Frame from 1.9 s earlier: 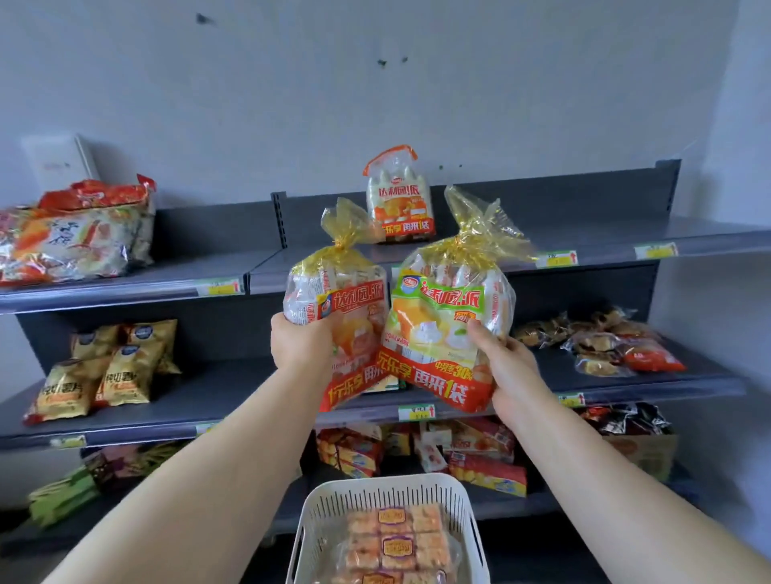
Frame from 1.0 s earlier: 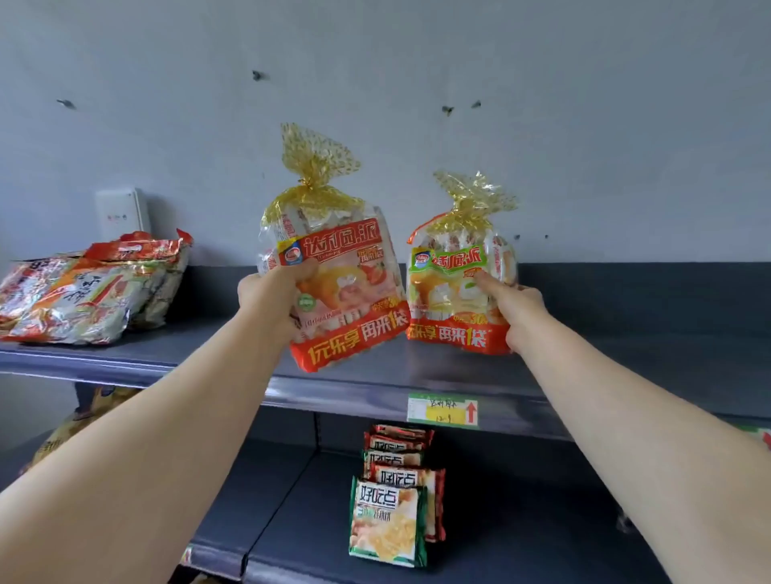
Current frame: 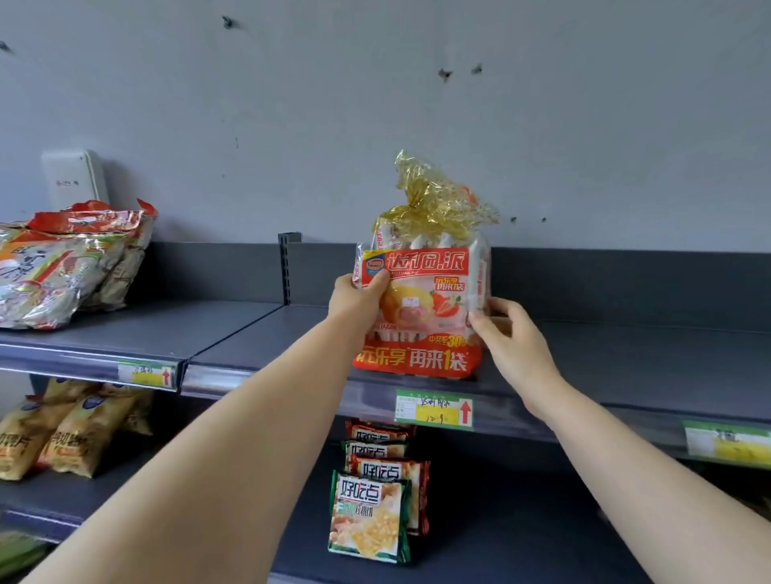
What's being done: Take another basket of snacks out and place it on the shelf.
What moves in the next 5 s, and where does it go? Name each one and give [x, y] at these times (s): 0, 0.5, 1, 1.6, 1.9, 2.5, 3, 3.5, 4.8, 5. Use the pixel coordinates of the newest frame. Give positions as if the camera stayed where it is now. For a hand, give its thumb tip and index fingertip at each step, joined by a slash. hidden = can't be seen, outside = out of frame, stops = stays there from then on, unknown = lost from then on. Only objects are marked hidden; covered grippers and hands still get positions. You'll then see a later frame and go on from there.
pink and red pie bag with gold top: [422, 293] [395, 289] [392, 287] [379, 327] stops
left hand: [387, 264]/[375, 281] [367, 285]/[328, 275] [355, 287]/[318, 280] [342, 344]/[348, 338] [316, 476]/[325, 476] outside outside outside outside outside
right hand: [472, 305]/[480, 301] [445, 294]/[451, 301] [442, 303]/[453, 299] [416, 381]/[430, 361] [393, 525]/[398, 511] outside outside outside outside outside

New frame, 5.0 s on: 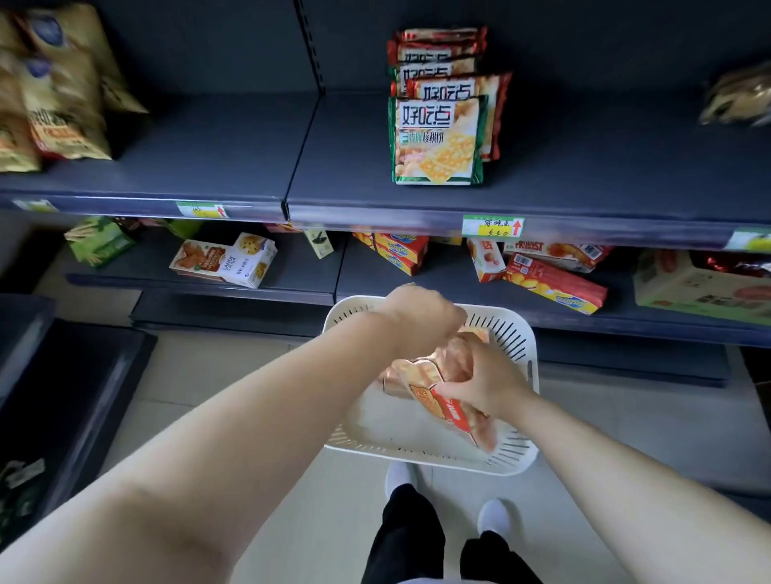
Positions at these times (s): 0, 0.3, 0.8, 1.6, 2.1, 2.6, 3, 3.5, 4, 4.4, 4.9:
red-label sachima pack: [443, 393] [466, 350] [484, 347] [486, 304] [437, 417] [344, 360] [245, 372] [107, 373] outside outside outside
left hand: [439, 329]/[445, 326] [424, 274]/[409, 264] [414, 339]/[392, 332] [414, 341]/[360, 324] [401, 381]/[368, 344] [273, 341]/[265, 326] [117, 344]/[151, 307] outside/[46, 297] outside outside outside
right hand: [432, 385]/[448, 342] [481, 355]/[494, 339] [514, 349]/[504, 333] [530, 301]/[518, 290] [413, 381]/[406, 289] [417, 386]/[473, 307] [358, 353]/[408, 305] [268, 301]/[310, 285] outside outside outside

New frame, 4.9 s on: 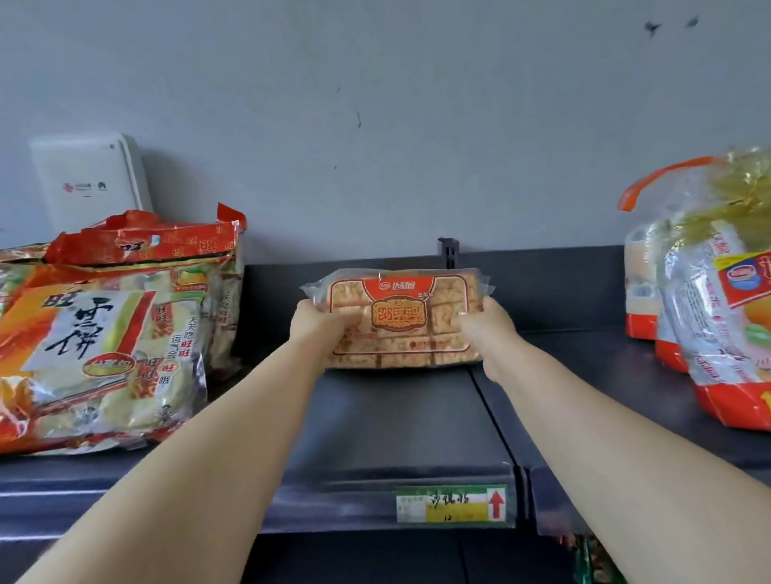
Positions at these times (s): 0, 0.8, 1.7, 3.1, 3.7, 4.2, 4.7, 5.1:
red-label sachima pack: [399, 318] [399, 316] [405, 300] stops
left hand: [370, 309]/[343, 307] [348, 312]/[310, 297] outside outside outside outside outside outside
right hand: [455, 321]/[460, 301] [462, 334]/[470, 312] outside outside outside outside outside outside

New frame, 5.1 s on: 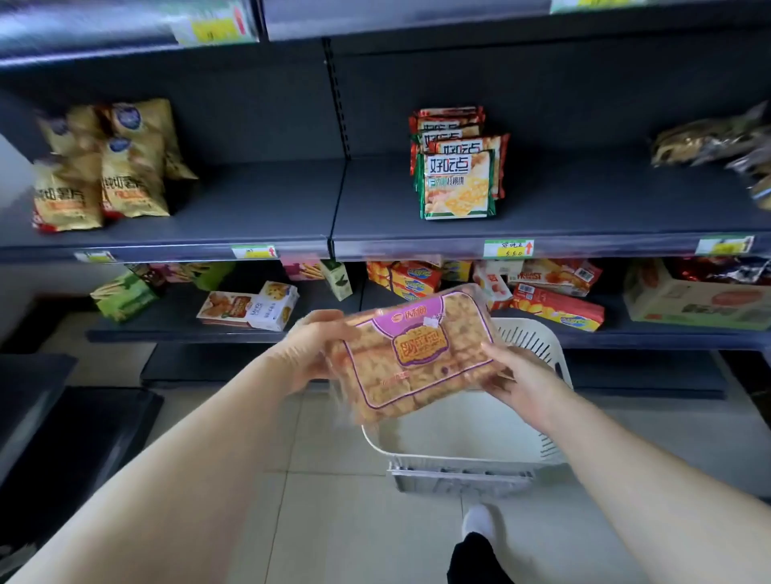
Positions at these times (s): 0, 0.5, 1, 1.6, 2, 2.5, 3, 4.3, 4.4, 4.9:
purple-label sachima pack: [417, 349] [375, 343] [267, 274] outside outside outside outside hidden hidden hidden
left hand: [359, 337]/[351, 320] [319, 346]/[316, 331] [129, 245]/[146, 259] outside outside outside outside [414, 342]/[409, 334] [418, 346]/[418, 343] [412, 368]/[422, 348]
right hand: [478, 345]/[485, 343] [442, 362]/[442, 338] [347, 290]/[357, 277] outside outside outside outside [521, 393]/[514, 364] [521, 391]/[517, 356] [507, 390]/[504, 377]

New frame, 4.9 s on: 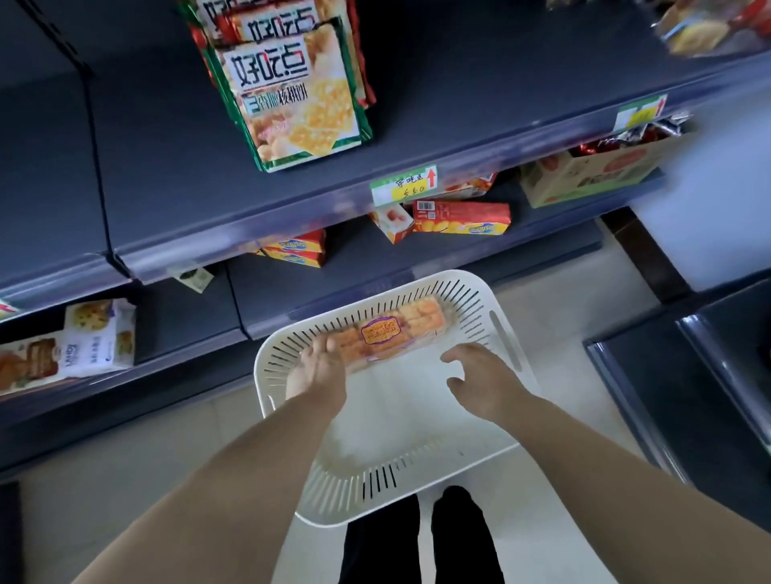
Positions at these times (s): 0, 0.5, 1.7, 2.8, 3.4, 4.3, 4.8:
purple-label sachima pack: [383, 334] [393, 349] [434, 495] hidden hidden hidden hidden
left hand: [329, 378]/[333, 343] [337, 380]/[341, 355] outside unknown
right hand: [451, 373]/[442, 353] [452, 377]/[440, 361] [532, 510]/[524, 449] unknown

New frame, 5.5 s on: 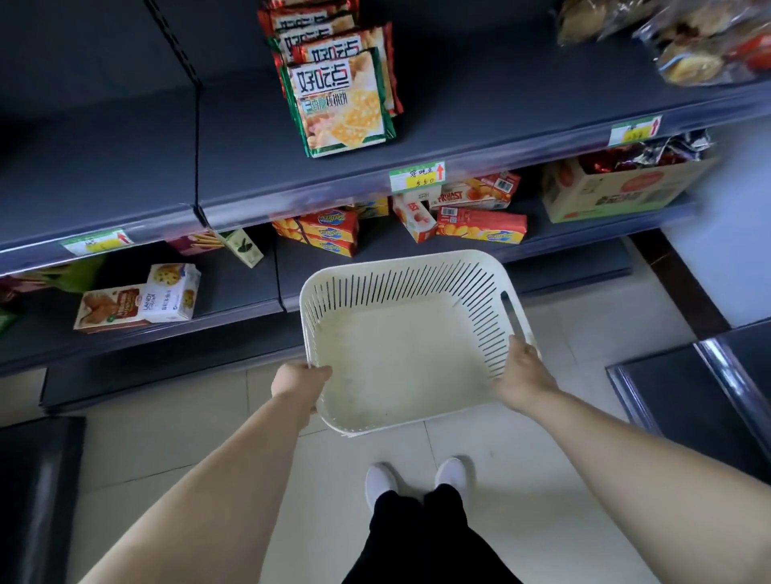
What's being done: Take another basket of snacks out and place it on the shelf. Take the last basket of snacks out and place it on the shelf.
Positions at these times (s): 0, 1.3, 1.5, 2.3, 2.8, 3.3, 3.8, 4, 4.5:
white slotted plastic basket: [412, 343] outside outside outside hidden hidden hidden hidden hidden
left hand: [330, 374]/[327, 374] outside outside unknown
right hand: [504, 381]/[511, 340] [244, 490]/[248, 479] outside outside unknown

